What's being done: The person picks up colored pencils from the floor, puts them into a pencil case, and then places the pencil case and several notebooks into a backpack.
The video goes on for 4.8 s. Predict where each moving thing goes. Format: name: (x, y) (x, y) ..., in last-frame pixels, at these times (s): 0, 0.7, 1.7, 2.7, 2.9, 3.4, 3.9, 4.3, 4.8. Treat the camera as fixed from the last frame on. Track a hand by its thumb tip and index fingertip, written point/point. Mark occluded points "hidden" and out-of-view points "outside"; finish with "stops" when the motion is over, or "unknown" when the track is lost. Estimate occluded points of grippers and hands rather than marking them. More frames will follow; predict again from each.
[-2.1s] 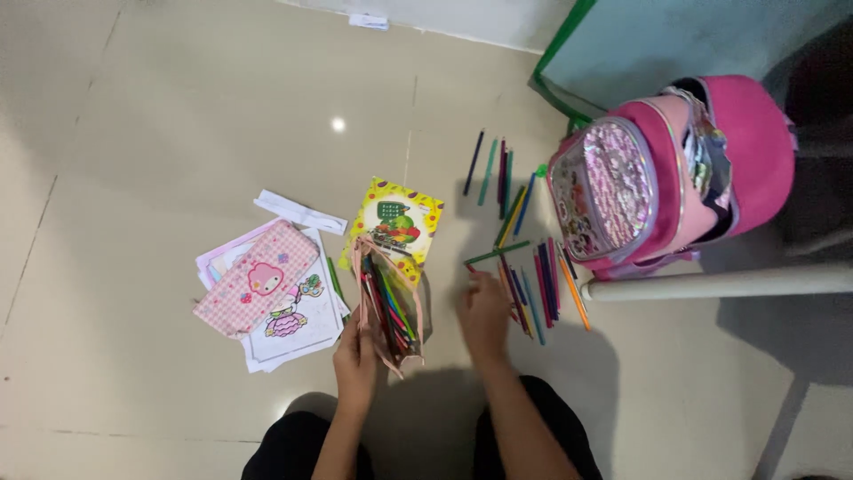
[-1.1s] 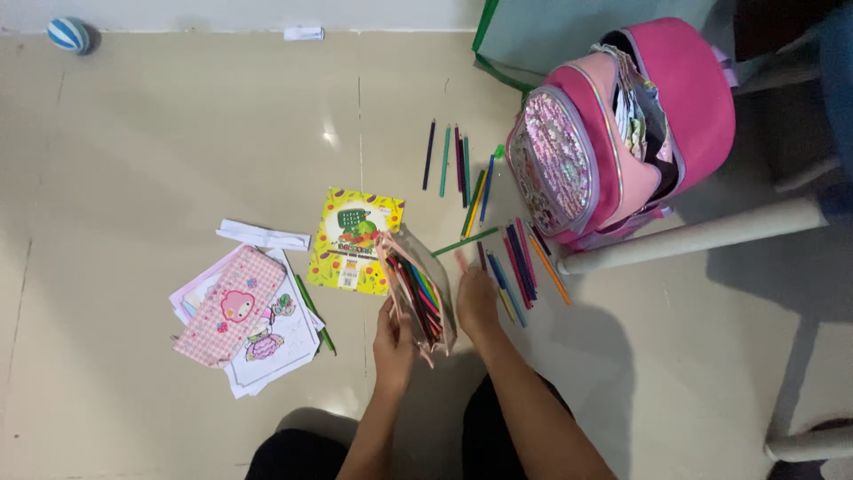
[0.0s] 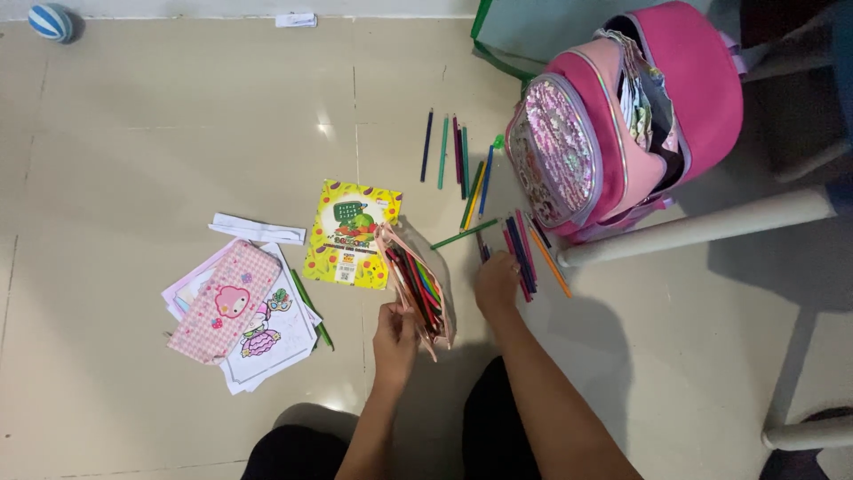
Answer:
clear pencil case with pink trim: (416, 288) (419, 288) (404, 268) (417, 281) (417, 282) (417, 267) (418, 281) (417, 280) (416, 267)
bunch of maroon, blue and teal pencils: (484, 251) (483, 245) (399, 263) hidden hidden hidden hidden hidden hidden
short yellow pencil: (500, 309) (500, 309) (500, 309) (472, 285) (478, 284) (414, 289) (415, 291) (415, 291) hidden
bunch of pink and purple pencils: (520, 255) (520, 255) (520, 255) (520, 255) (520, 255) (520, 255) (512, 242) (512, 251) (421, 257)
left hand: (409, 312)/(408, 315) (414, 315)/(412, 313) (401, 307)/(404, 311) (400, 298)/(402, 304) (400, 299)/(402, 304) (405, 294)/(408, 299) (401, 295)/(402, 302) (403, 299)/(404, 302) (408, 299)/(409, 302)
right hand: (481, 266)/(500, 257) (487, 264)/(500, 253) (409, 283)/(413, 274) (481, 292)/(481, 286) (484, 294)/(491, 289) (428, 289)/(437, 282) (513, 267)/(533, 256) (509, 274)/(519, 272) (423, 286)/(429, 290)

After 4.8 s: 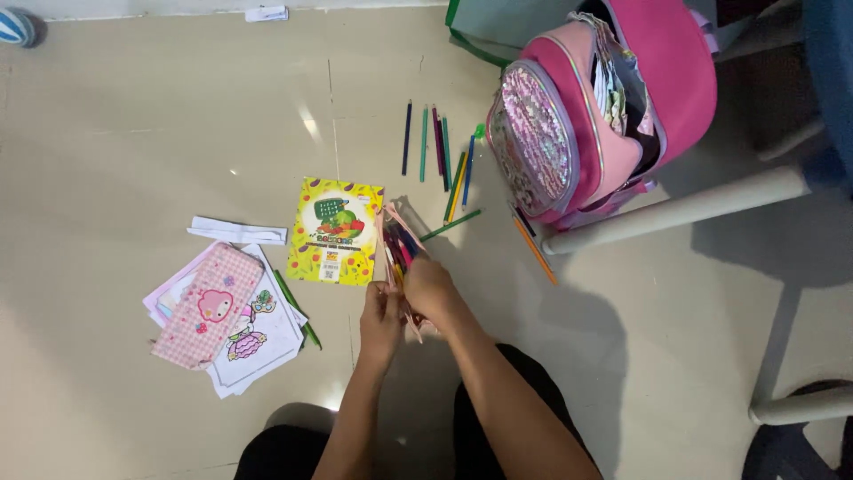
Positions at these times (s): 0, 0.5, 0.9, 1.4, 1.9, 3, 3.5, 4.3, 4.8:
clear pencil case with pink trim: (403, 259) (403, 256) (414, 265) (413, 267) (404, 267) (393, 279) (373, 281) stops
orange and black pencil pair: (534, 247) (534, 247) (542, 256) (499, 242) (414, 236) hidden hidden hidden hidden
dark green pencil: (450, 225) (450, 225) (450, 225) (450, 225) (450, 225) (424, 233) (465, 209) (454, 210) (414, 287)
bunch of green, yellow and blue pencils: (460, 181) (460, 181) (460, 181) (460, 181) (460, 181) (460, 181) (460, 181) (464, 206) (412, 312)
left hand: (394, 291)/(395, 294) (397, 290)/(400, 292) (397, 290)/(399, 294) (399, 291)/(399, 295) (399, 291)/(400, 295) (373, 301)/(370, 308) (360, 326)/(296, 356) (340, 339)/(292, 381) (362, 314)/(293, 372)
right hand: (410, 277)/(416, 281) (398, 258)/(409, 241) (507, 232)/(519, 214) (504, 250)/(512, 245) (415, 233)/(426, 229) (432, 211)/(431, 218) (448, 220)/(468, 216) (454, 230)/(467, 228) (411, 299)/(409, 307)

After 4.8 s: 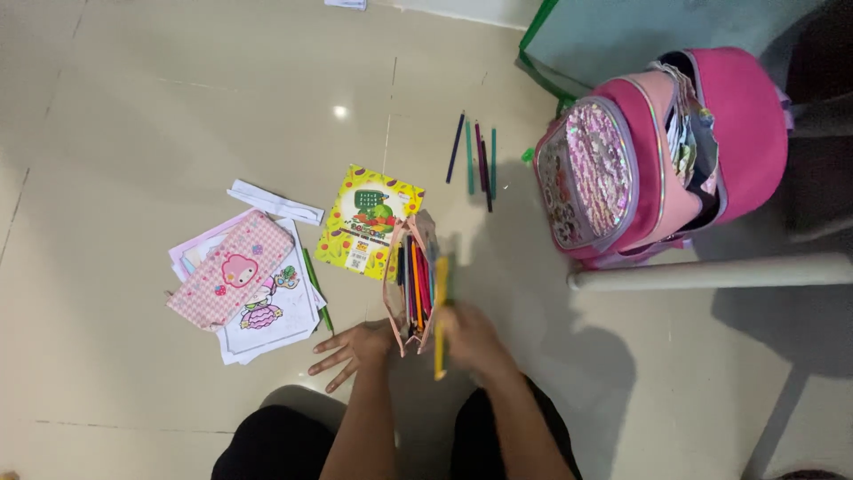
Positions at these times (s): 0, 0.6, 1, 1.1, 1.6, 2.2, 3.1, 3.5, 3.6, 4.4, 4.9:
clear pencil case with pink trim: (413, 283) (436, 280) (423, 283) (417, 285) (408, 274) (408, 274) (408, 274) (415, 267) (418, 266) (408, 271) (402, 270)
dark green pencil: (446, 296) (446, 247) hidden hidden hidden hidden hidden hidden hidden hidden hidden
bunch of green, yellow and blue pencils: (441, 320) (435, 268) (426, 268) (420, 279) hidden hidden hidden hidden hidden hidden hidden
bunch of navy, teal and maroon pencils: (476, 159) (476, 159) (476, 159) (476, 159) (465, 137) (469, 218) (418, 256) (413, 264) (415, 265) (408, 274) hidden
left hand: (387, 312)/(311, 357) (401, 309)/(314, 357) (401, 305)/(324, 347) (405, 303)/(310, 358) (395, 301)/(332, 343) (390, 292)/(330, 344) (382, 267)/(306, 354) (377, 275)/(312, 357) (378, 274)/(310, 358) (376, 282)/(323, 348) (377, 292)/(324, 352)
right hand: (443, 307)/(439, 315) (435, 271)/(447, 265) (417, 287)/(429, 266) (417, 287)/(428, 267) (428, 186)/(436, 181) (435, 259)/(440, 260) (404, 279)/(424, 260) (404, 288)/(425, 252) (414, 307)/(427, 282) (406, 319)/(417, 314) (464, 222)/(471, 221)

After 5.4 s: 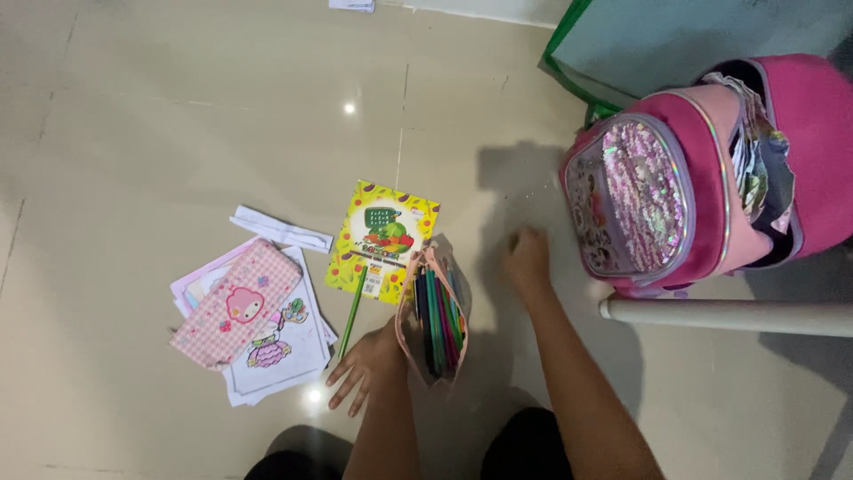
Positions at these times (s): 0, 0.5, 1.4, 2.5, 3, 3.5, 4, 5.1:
clear pencil case with pink trim: (435, 316) (435, 316) (435, 329) (437, 335) (456, 348) (446, 351) (449, 341) (392, 355)
light green pencil pair: (353, 311) (353, 311) (439, 317) hidden hidden hidden hidden hidden
left hand: (398, 307)/(348, 371) (397, 310)/(354, 375) (411, 335)/(357, 362) (395, 361)/(386, 342) (379, 362)/(383, 358) (376, 378)/(376, 361) (376, 371)/(379, 363) (599, 240)/(623, 206)
right hand: (494, 262)/(500, 260) (398, 309)/(409, 306) (453, 343)/(457, 325) (494, 337)/(478, 320) (385, 404)/(389, 376) (380, 423)/(386, 402) (386, 416)/(386, 400) (454, 399)/(461, 333)

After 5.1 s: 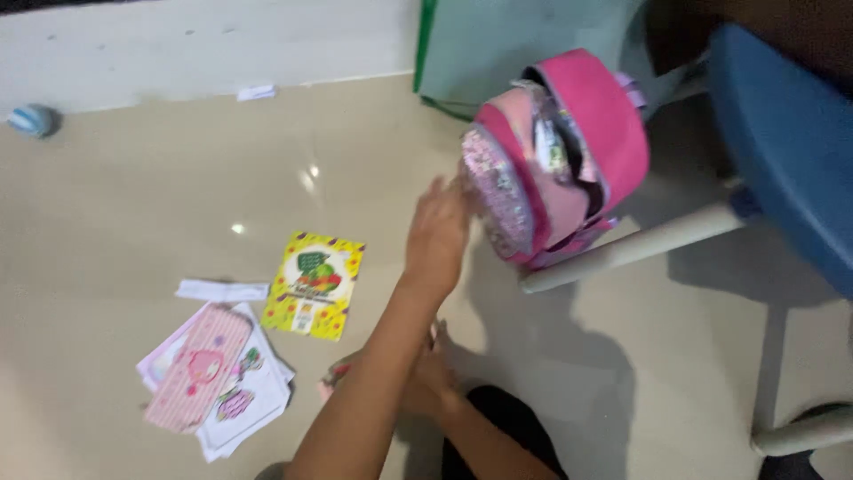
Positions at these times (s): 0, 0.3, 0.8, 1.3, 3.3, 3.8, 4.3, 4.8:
clear pencil case with pink trim: (344, 376) (432, 355) (501, 347) (534, 360) stops
pink sequined backpack: (554, 157) (561, 156) (476, 209) (384, 330) (362, 346) (362, 346) (362, 346) (392, 360)
orange notebook: hidden outside outside hidden outside (765, 314) (542, 376) (582, 325)
left hand: (456, 222)/(463, 191) (514, 168)/(535, 148) (452, 288)/(465, 276) (408, 432)/(404, 407) unknown
right hand: (402, 396)/(396, 337) (442, 374)/(443, 333) (519, 353)/(521, 320) (420, 335)/(389, 308) outside unknown

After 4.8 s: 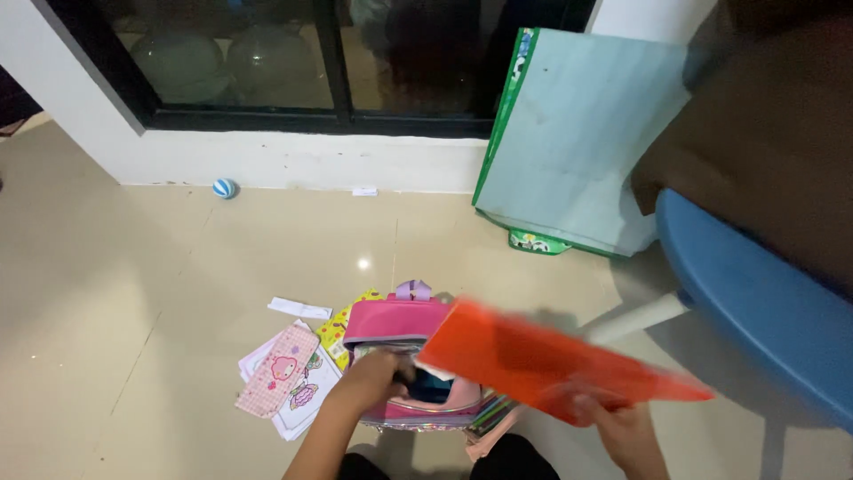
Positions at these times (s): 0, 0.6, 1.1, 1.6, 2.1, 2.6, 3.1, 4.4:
pink sequined backpack: (407, 360) (412, 364) (419, 368) (415, 368) (400, 365) (411, 366) (412, 378) (403, 382)
orange notebook: (546, 363) (416, 373) (404, 350) (409, 349) (409, 349) (409, 349) hidden hidden
pastel green and yellow booklet: hidden hidden hidden hidden (410, 367) (418, 381) (398, 384) (418, 395)
left hand: (396, 388)/(408, 371) (378, 376)/(400, 320) (384, 367)/(390, 361) (378, 375)/(386, 345) (359, 369)/(379, 338) (371, 415)/(370, 401) (379, 442)/(378, 425) (391, 412)/(399, 384)
right hand: (582, 397)/(590, 372) (469, 381)/(446, 360) (409, 374)/(408, 367) (389, 373)/(382, 359) (440, 378)/(423, 364) (448, 368)/(445, 364) (416, 381)/(404, 379) (426, 373)/(415, 361)

